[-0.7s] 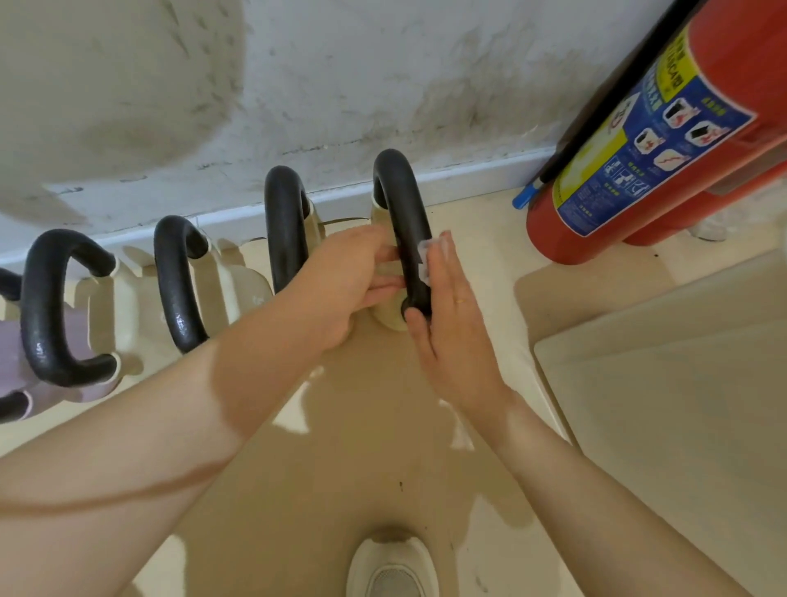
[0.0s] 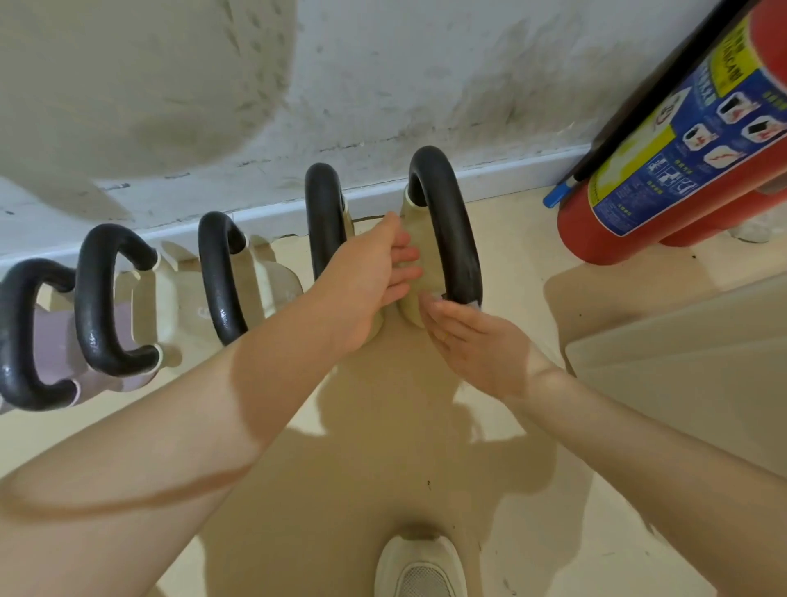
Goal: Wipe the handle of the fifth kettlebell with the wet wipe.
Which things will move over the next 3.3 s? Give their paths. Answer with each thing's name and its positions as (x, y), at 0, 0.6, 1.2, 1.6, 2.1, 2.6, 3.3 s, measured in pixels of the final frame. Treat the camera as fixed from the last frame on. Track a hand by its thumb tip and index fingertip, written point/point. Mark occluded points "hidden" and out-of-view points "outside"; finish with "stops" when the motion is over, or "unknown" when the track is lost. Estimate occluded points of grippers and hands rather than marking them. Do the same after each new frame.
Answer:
small white wet wipe: (450, 303) (439, 229) (455, 311) (463, 289) (476, 254) (519, 271) hidden
left hand: (399, 218)/(415, 236) (434, 229)/(460, 243) (429, 248)/(461, 266) (427, 240)/(455, 263) (429, 240)/(464, 262) (523, 250)/(537, 249) unknown
right hand: (454, 335)/(425, 306) (433, 268)/(446, 208) (436, 343)/(445, 304) (463, 312)/(475, 286) (471, 257)/(453, 233) (558, 290)/(512, 255) unknown

